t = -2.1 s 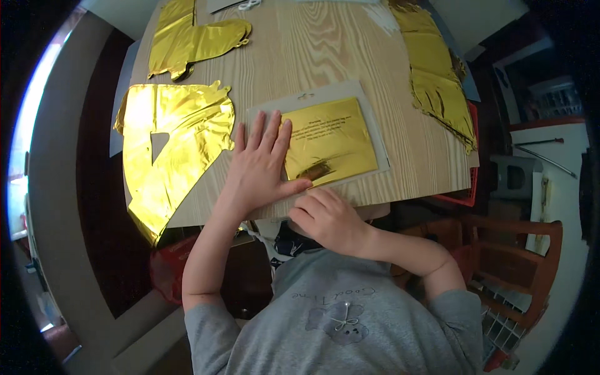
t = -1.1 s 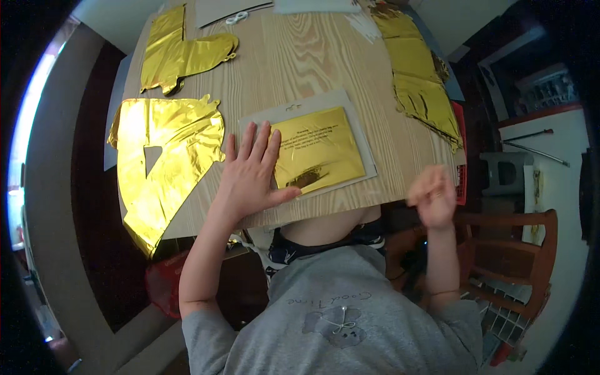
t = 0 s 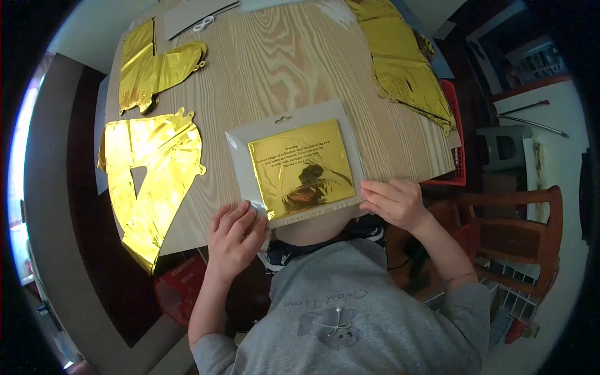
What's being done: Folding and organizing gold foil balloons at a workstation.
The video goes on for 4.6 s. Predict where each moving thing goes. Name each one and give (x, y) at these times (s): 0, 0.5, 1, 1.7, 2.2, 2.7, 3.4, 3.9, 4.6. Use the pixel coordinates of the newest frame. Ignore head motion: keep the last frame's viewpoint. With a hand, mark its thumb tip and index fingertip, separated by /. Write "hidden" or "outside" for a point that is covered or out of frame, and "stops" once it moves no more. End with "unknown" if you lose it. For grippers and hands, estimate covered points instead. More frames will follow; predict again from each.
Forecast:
clear packet with folded gold balloons: (299, 169) (298, 166) (299, 166) (295, 161) (294, 161) (293, 162) (293, 164) (296, 171) (293, 205)
left hand: (262, 229)/(263, 217) (260, 219)/(254, 222) (254, 212)/(249, 217) (333, 232)/(322, 195) (302, 231)/(274, 195) (297, 232)/(273, 197) (291, 234)/(271, 199) (283, 245)/(269, 214) (249, 243)/(245, 235)
right hand: (366, 205)/(368, 191) (360, 188)/(371, 190) (359, 183)/(370, 184) (347, 210)/(333, 189) (362, 206)/(347, 183) (364, 206)/(348, 183) (360, 208)/(345, 185) (366, 211)/(353, 189) (363, 212)/(361, 200)

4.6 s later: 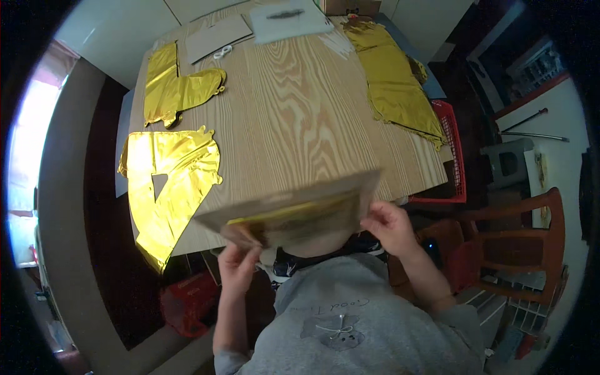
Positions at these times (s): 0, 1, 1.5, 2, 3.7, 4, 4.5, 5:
clear packet with folded gold balloons: (298, 214) (321, 202) (438, 200) (470, 164) hidden hidden hidden hidden
left hand: (257, 248)/(254, 240) (275, 199)/(268, 177) (398, 246)/(419, 234) (370, 222)/(379, 200) (284, 251)/(292, 251) (231, 263)/(232, 264) (210, 264)/(206, 259) (185, 213)/(168, 200)
right hand: (361, 220)/(359, 210) (365, 188)/(365, 181) (437, 227)/(438, 206) (476, 170)/(478, 170) (318, 242)/(315, 241) (323, 264)/(318, 258) (288, 210)/(273, 192) (216, 170)/(216, 156)

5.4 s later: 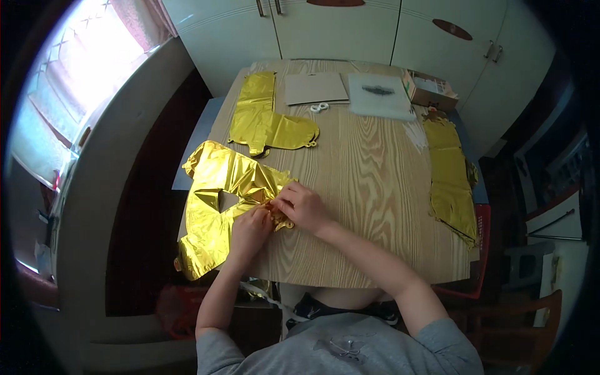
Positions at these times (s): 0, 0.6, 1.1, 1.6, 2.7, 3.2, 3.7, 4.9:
gold foil letter A balloon: (240, 192) (230, 187) (176, 198) (142, 164) (101, 178) (100, 166) (221, 252) (302, 178)
left hand: (270, 216)/(266, 212) (249, 200)/(247, 198) (138, 149)/(136, 160) (94, 139)/(94, 146) (47, 157)/(42, 159) (69, 133)/(68, 131) (133, 252)/(116, 230) (286, 103)/(289, 107)
right hand: (276, 203)/(281, 200) (275, 211)/(271, 185) (273, 221)/(271, 198) (274, 223)/(274, 197) (269, 225)/(269, 196) (272, 222)/(273, 190) (276, 223)/(286, 166) (340, 211)/(354, 184)

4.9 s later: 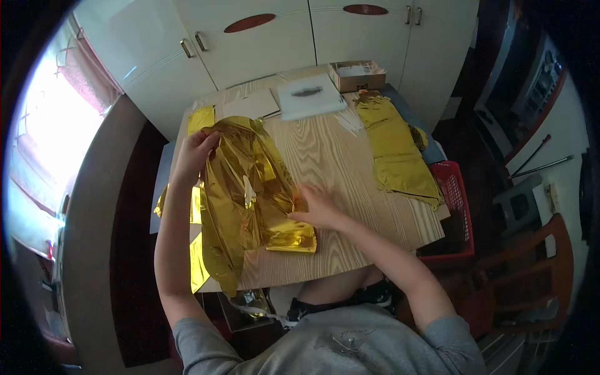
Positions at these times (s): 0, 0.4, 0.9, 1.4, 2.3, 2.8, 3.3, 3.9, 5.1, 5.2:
gold foil letter A balloon: (248, 192) (297, 188) (338, 189) (341, 190) (326, 162) stops
gold foil letter L balloon: (396, 150) (396, 150) (396, 150) (396, 150) (396, 138) (400, 136) (407, 156) (414, 152) (487, 112) (461, 115)
left hand: (215, 132)/(220, 134) (239, 137)/(237, 140) (328, 212)/(325, 182) (321, 210)/(319, 177) (378, 173)/(380, 161) (389, 158)/(389, 151) (386, 172)/(390, 165) (399, 174)/(397, 145) (401, 168)/(395, 137) (399, 150)/(389, 136)
right hand: (293, 212)/(300, 184) (342, 179)/(340, 182) (375, 189)/(381, 186) (393, 180)/(393, 167) (395, 166)/(395, 167) (404, 172)/(409, 167) (410, 148)/(414, 161) (427, 116)/(425, 122) (511, 81)/(508, 77) (479, 86)/(478, 80)

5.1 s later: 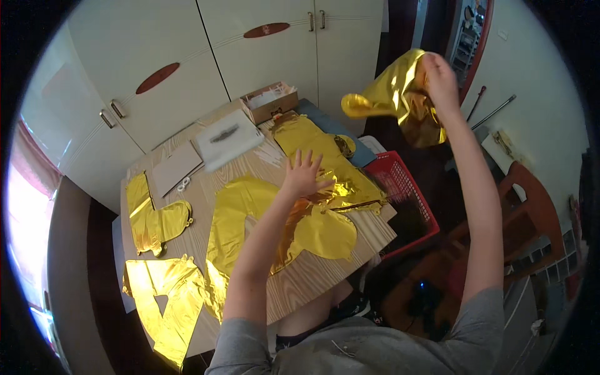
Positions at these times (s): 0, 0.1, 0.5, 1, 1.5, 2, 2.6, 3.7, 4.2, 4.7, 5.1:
gold foil letter L balloon: (403, 98) (372, 115) (306, 203) (291, 235) (283, 236) (276, 240) stops
left hand: (332, 183)/(317, 154) (322, 168)/(311, 155) (259, 188)/(279, 194) (232, 214)/(225, 202) (262, 241)/(252, 216) (258, 249)/(247, 224) (261, 249)/(250, 222) (258, 251)/(248, 224) (259, 252)/(248, 224) (238, 239)/(227, 217) (186, 229)/(181, 229)
right hand: (423, 55)/(419, 53) (385, 76)/(384, 70) (280, 276)/(266, 273) (284, 307)/(274, 302) (309, 244)/(305, 230) (311, 252)/(305, 232) (317, 276)/(303, 245) (335, 288)/(327, 275) (319, 258)/(307, 239) (321, 253)/(309, 237) (259, 246)/(247, 235)

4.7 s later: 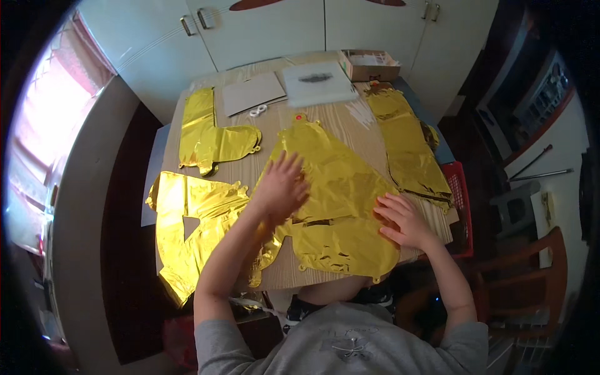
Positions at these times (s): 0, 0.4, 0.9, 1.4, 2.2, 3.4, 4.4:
left hand: (302, 184)/(297, 158) (244, 156)/(237, 155) (241, 148)/(240, 147) (232, 146)/(235, 143) (236, 148)/(234, 142) (232, 146)/(226, 140) (224, 142)/(222, 143)
right hand: (382, 229)/(377, 209) (329, 199)/(320, 183) (250, 144)/(245, 137) (251, 145)/(250, 143) (248, 140)/(247, 135) (246, 139)/(244, 137) (243, 153)/(240, 151)

